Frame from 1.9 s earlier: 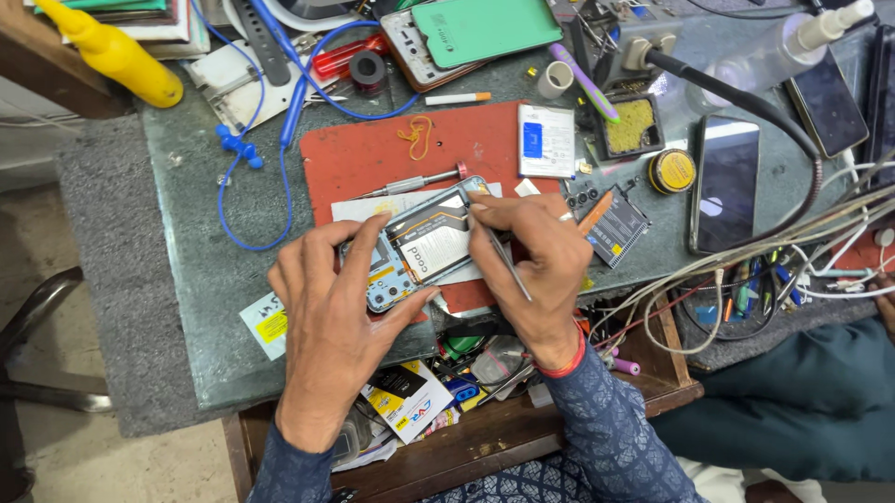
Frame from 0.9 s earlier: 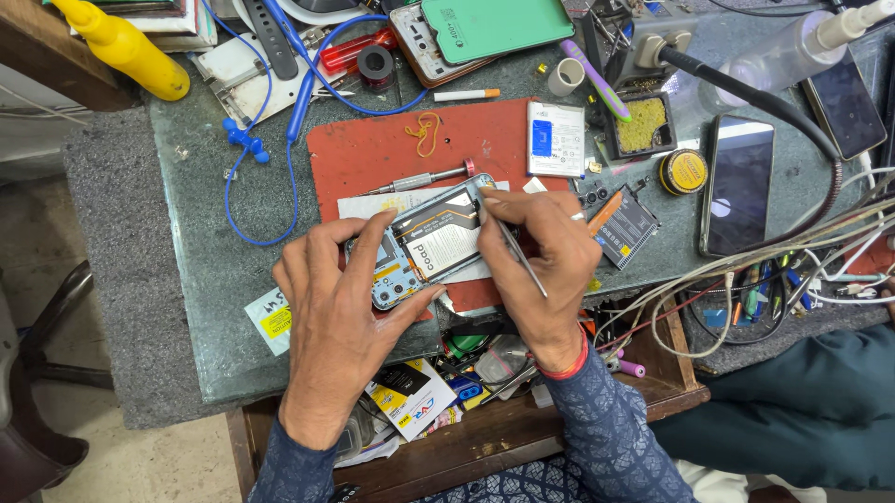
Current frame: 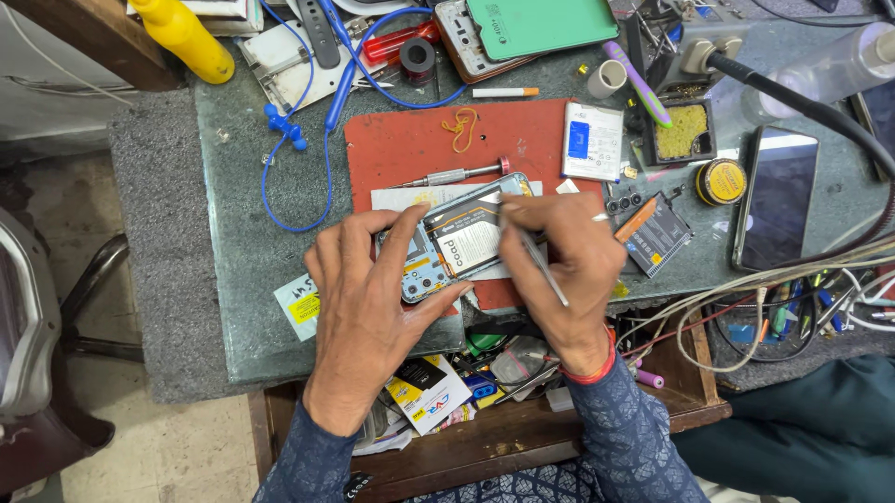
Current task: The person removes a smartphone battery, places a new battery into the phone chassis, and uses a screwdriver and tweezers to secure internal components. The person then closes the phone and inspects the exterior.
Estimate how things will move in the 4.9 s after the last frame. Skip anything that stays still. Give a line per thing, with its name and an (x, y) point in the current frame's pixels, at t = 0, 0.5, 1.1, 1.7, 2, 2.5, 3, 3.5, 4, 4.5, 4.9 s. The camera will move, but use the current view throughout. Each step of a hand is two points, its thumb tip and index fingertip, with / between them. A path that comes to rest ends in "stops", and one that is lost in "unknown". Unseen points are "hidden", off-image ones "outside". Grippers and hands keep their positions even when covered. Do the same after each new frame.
metal tweezers: (534, 254) (532, 257) (543, 248) (541, 251) (529, 255) (529, 250) (517, 260) (508, 264) (508, 269) (511, 267) (528, 260)
right hand: (507, 226)/(513, 217) (504, 221)/(512, 214) (513, 218)/(520, 208) (516, 216)/(522, 207) (499, 227)/(506, 218) (498, 227)/(502, 214) (488, 237)/(494, 226) (479, 241)/(482, 230) (475, 245)/(481, 240) (477, 244)/(484, 235) (497, 228)/(504, 222)

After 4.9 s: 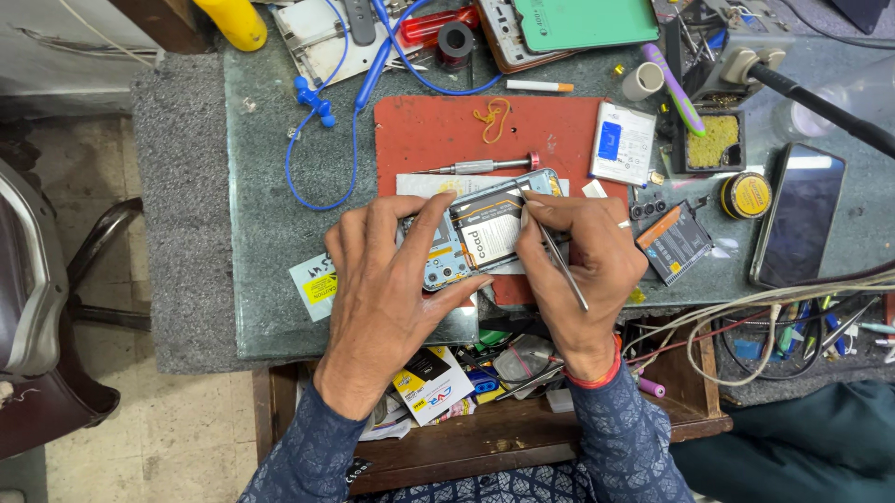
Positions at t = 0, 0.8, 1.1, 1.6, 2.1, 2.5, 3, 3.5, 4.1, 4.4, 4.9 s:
open light-blue smartphone with exposed battery: (481, 229) (483, 232) (486, 236) (496, 240) (522, 241) (525, 246) (522, 244) (524, 256) (512, 261) (483, 278) (468, 265)
metal tweezers: (555, 253) (544, 266) (562, 254) (589, 261) (625, 259) (625, 265) (625, 264) (634, 268) (605, 296) (510, 370) (475, 381)
left hand: (484, 288)/(447, 194) (485, 289)/(446, 197) (488, 289)/(450, 200) (501, 285)/(457, 199) (545, 177)/(537, 174) (516, 199)/(507, 198) (501, 224)/(510, 206) (381, 207)/(381, 216) (154, 376)/(64, 381) (447, 366)/(377, 274) (423, 336)/(380, 253)
right hand: (525, 218)/(533, 212) (511, 233)/(518, 224) (540, 220)/(549, 214) (559, 220)/(573, 210) (596, 216)/(606, 204) (595, 222)/(606, 213) (595, 220)/(606, 211) (604, 228)/(618, 220) (552, 268)/(563, 256) (471, 347)/(470, 337) (443, 345)/(439, 340)

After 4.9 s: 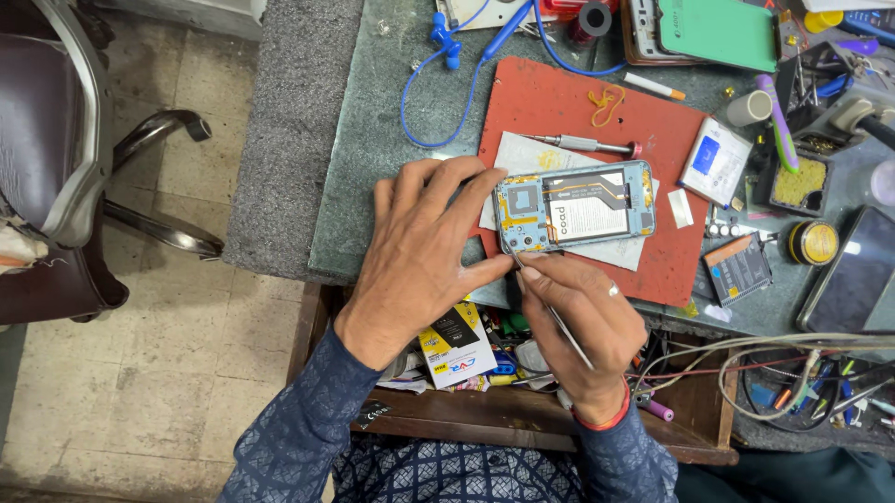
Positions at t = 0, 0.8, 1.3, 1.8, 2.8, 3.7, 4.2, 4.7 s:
metal tweezers: (555, 316) (562, 307) (555, 304) (564, 307) (572, 297) (577, 299) (569, 292) (567, 286)
right hand: (526, 279)/(533, 268) (529, 270)/(540, 263) (521, 268)/(528, 255) (531, 276)/(538, 266) (542, 282)/(543, 262) (541, 282)/(544, 262) (534, 275)/(537, 253) (534, 267)/(533, 242)

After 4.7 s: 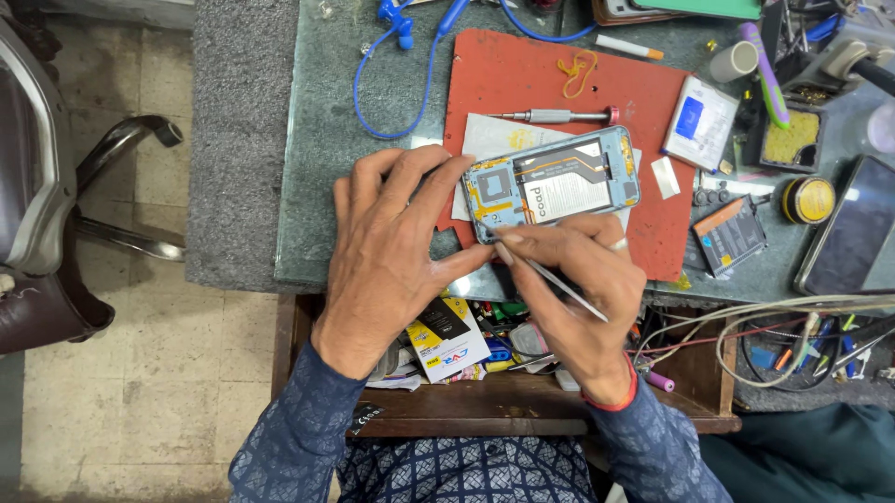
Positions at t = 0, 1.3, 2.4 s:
metal tweezers: (552, 278) (528, 295) (526, 264)
right hand: (516, 261)/(512, 235) (502, 258)/(489, 237) (496, 236)/(498, 219)

